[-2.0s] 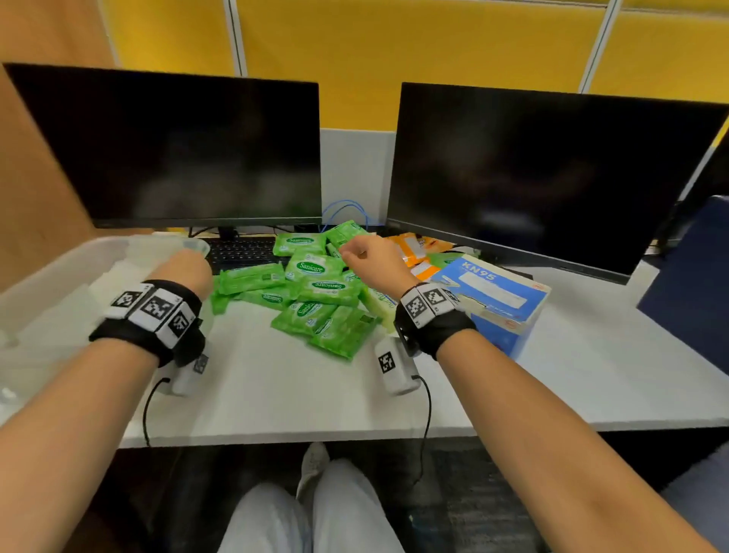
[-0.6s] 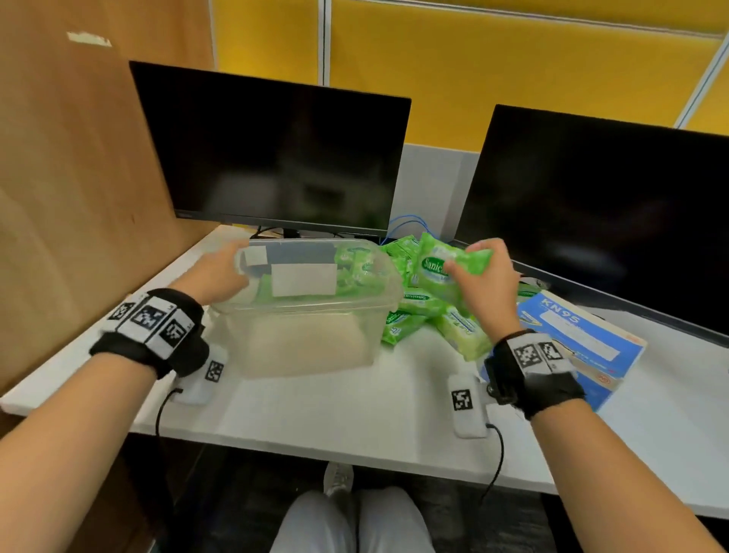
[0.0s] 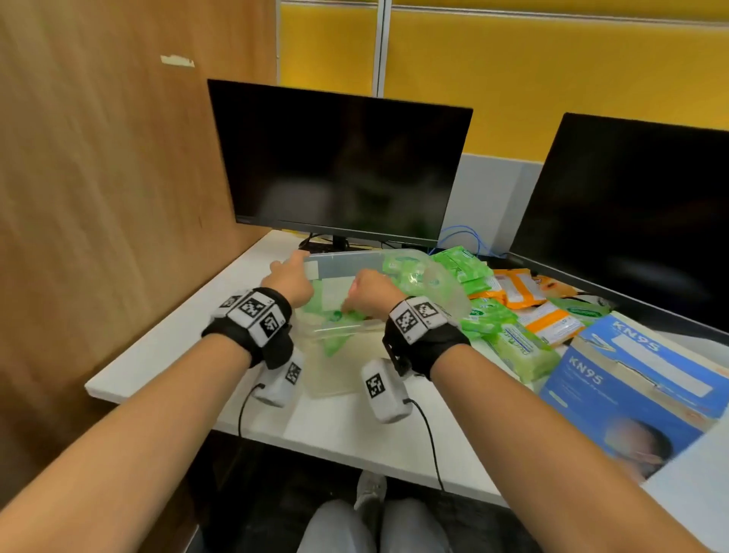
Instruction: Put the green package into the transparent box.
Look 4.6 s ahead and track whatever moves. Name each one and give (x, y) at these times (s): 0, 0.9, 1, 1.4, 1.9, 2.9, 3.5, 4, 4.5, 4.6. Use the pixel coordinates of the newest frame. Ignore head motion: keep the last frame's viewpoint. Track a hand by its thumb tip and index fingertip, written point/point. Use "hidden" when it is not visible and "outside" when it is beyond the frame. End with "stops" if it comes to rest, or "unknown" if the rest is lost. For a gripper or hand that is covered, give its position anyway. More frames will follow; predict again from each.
green wipes pack: (330, 317) (338, 352) (338, 352) (338, 352) (338, 352) (338, 352) (325, 350) (315, 349) (311, 344) (311, 344)
green wipes pack: hidden hidden hidden (458, 336) (455, 336) (359, 311) (356, 354) (355, 343) (345, 328) (338, 327)
left hand: (303, 286)/(307, 258) (301, 282)/(309, 256) (302, 278)/(311, 254) (308, 274)/(315, 251) (308, 278)/(316, 252) (363, 307)/(352, 294) unknown
right hand: (344, 300)/(351, 295) (339, 276)/(335, 279) (382, 256)/(377, 263) (473, 333)/(471, 304) (467, 330)/(467, 303) (389, 305)/(391, 295) (355, 310)/(362, 302) (381, 315)/(383, 309) (354, 316)/(361, 307) (347, 310)/(353, 306)

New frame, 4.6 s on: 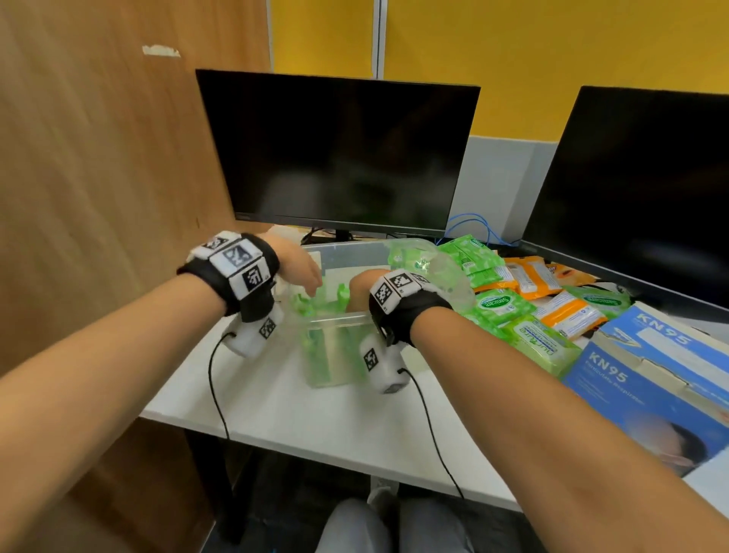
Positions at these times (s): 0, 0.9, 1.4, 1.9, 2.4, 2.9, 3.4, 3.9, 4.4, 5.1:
green wipes pack: (343, 325) (330, 354) (331, 354) (331, 351) (331, 353) stops
green wipes pack: hidden (456, 338) (465, 338) (462, 205) (354, 321) (346, 341) (341, 353) stops
light green wipes pack: (543, 344) (543, 344) (543, 344) (543, 344) (543, 344) (543, 344) (543, 344) (509, 341) (480, 334) (365, 288)
left hand: (308, 292)/(310, 281) (332, 329)/(321, 318) (332, 329)/(321, 319) (328, 310)/(324, 310) (326, 307)/(323, 308) (332, 309)/(332, 305) (353, 330)/(347, 318) (359, 337)/(346, 328) (357, 336)/(345, 325) (350, 331)/(344, 318)
right hand: (350, 308)/(357, 304) (499, 249)/(491, 257) (449, 338)/(482, 322) (464, 209)/(478, 196) (365, 305)/(369, 298) (349, 344)/(365, 334) (359, 306)/(357, 306) (515, 357)/(531, 356) (470, 339)/(498, 331) (377, 287)/(389, 286)

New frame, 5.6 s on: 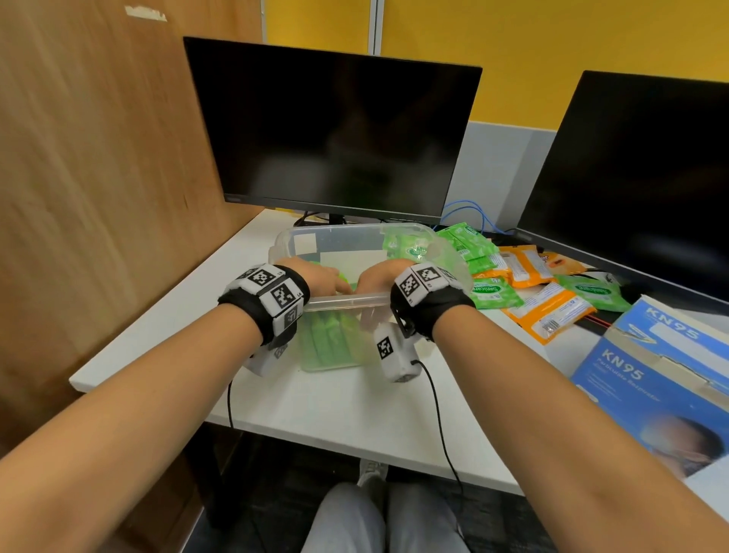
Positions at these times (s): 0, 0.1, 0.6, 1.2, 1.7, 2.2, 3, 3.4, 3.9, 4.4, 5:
transparent plastic box: (368, 298) (368, 298) (368, 298) (368, 298) (368, 298) (368, 298) (368, 298) (352, 296) (334, 295) stops
green wipes pack: (493, 293) (493, 293) (472, 299) (475, 304) (467, 306) (469, 284) (372, 302) (361, 329) (339, 327) stops
green wipes pack: hidden hidden hidden hidden hidden hidden hidden hidden hidden (415, 292) (431, 312)
left hand: (345, 296)/(352, 289) (350, 307)/(350, 297) (352, 317)/(354, 299) (351, 316)/(355, 300) (350, 317)/(354, 298) (348, 317)/(353, 299) (344, 306)/(347, 301) (347, 309)/(352, 285) (333, 313)/(333, 284) stops
right hand: (359, 314)/(370, 309) (358, 297)/(367, 299) (466, 281)/(475, 273) (463, 308)/(509, 299) (449, 294)/(464, 313) (467, 279)/(488, 274) (402, 300)/(401, 296) (353, 309)/(362, 308) (370, 243)/(360, 244) (426, 301)/(427, 281) (452, 333)/(458, 318)

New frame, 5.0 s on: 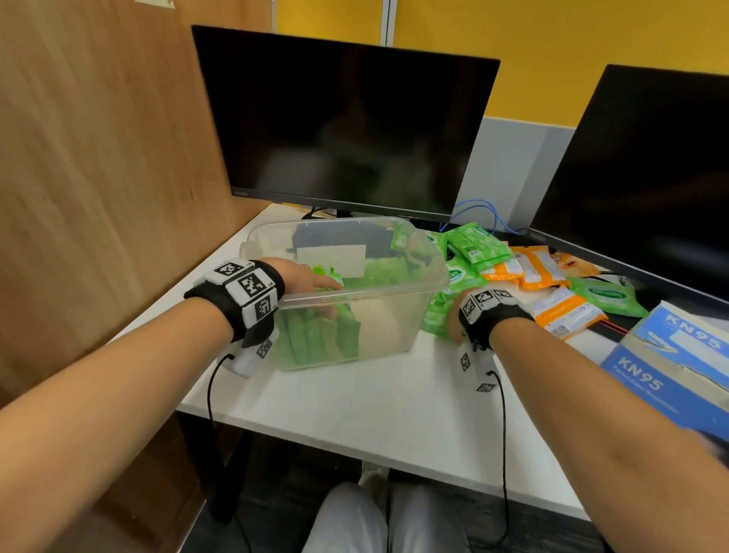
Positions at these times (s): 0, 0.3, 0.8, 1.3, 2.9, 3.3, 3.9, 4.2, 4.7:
green wipes pack: (440, 312) (451, 322) (461, 188) (358, 319) hidden (358, 334) (358, 334) (358, 334) hidden
green wipes pack: (460, 277) (460, 277) (460, 277) hidden (442, 299) (458, 314) (445, 194) (396, 271) (389, 312)
right hand: (461, 335)/(467, 320) (432, 325)/(456, 324) (459, 172)/(440, 180) (376, 298)/(385, 301) (437, 291)/(444, 286) (435, 334)/(464, 317) (428, 200)/(446, 193) (390, 265)/(394, 256) (377, 303)/(380, 300)

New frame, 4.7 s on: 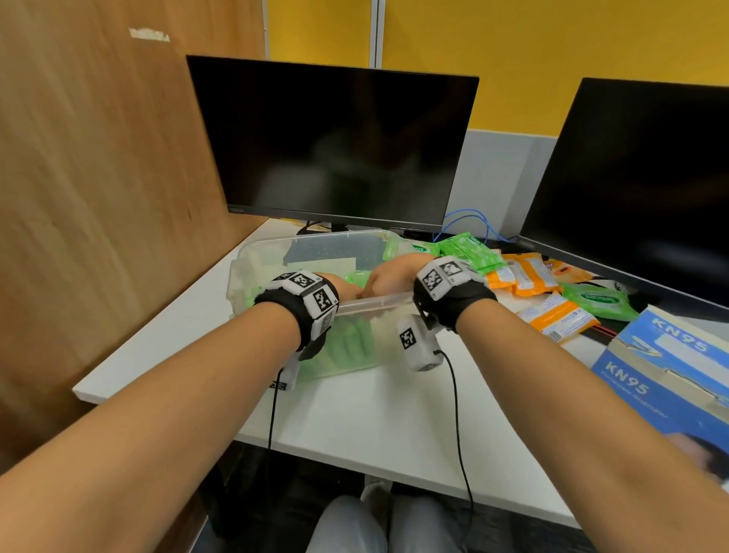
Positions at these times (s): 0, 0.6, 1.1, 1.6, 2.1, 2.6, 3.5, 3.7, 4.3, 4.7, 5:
green wipes pack: (378, 282) (379, 281) (412, 256) (387, 233) (367, 306) (365, 326) hidden hidden hidden hidden hidden
green wipes pack: (469, 252) (469, 252) (469, 252) (469, 252) (469, 252) (469, 252) (469, 252) (458, 240) (481, 244) (425, 225) (410, 298)
left hand: (362, 298)/(354, 298) (361, 299)/(343, 303) (361, 300)/(346, 303) (341, 300)/(339, 282) (352, 293)/(340, 286) (351, 298)/(361, 279) (400, 307)/(399, 286) (391, 288)/(395, 279) (393, 295)/(395, 284) (397, 309)/(400, 287) (391, 288)/(379, 270)
right hand: (366, 314)/(370, 311) (413, 297)/(415, 293) (436, 254)/(435, 259) (423, 181)/(416, 186) (371, 304)/(383, 308) (364, 289)/(383, 296) (451, 228)/(446, 239) (453, 254)/(460, 247) (471, 240)/(479, 246) (437, 236)/(432, 234) (417, 278)/(410, 266)

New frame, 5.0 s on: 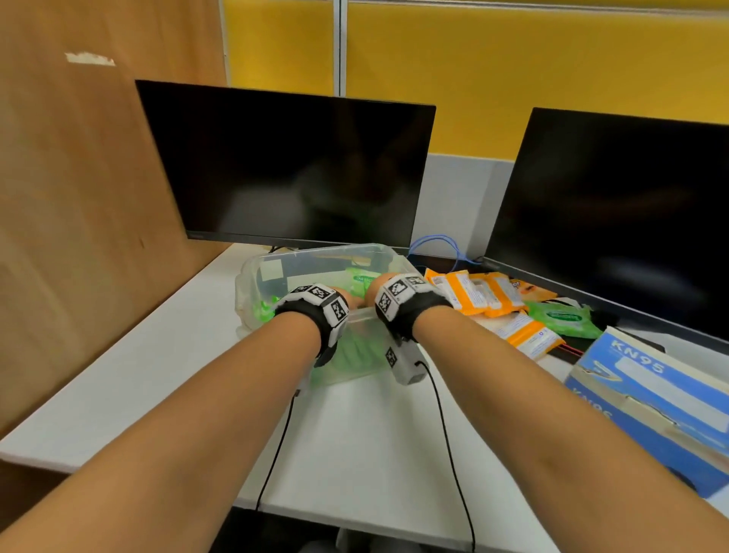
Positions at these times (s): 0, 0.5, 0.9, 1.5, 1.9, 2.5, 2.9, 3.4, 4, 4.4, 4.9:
green wipes pack: (374, 331) (373, 337) (386, 340) (384, 336) (385, 335) hidden hidden hidden hidden hidden hidden
green wipes pack: (364, 280) (364, 280) (364, 280) (375, 279) (380, 278) (383, 266) (371, 320) (368, 334) (375, 340) (374, 345) (372, 350)
left hand: (358, 316)/(346, 296) (369, 309)/(369, 300) (362, 330)/(370, 313) (366, 318)/(373, 314) (363, 317)/(372, 312) (359, 316)/(354, 304) (350, 299)/(359, 297) (314, 303)/(307, 311) (321, 318)/(303, 308) (315, 314)/(304, 301) (317, 323)/(313, 321)
right hand: (382, 306)/(376, 293) (368, 319)/(377, 316) (441, 255)/(436, 257) unknown

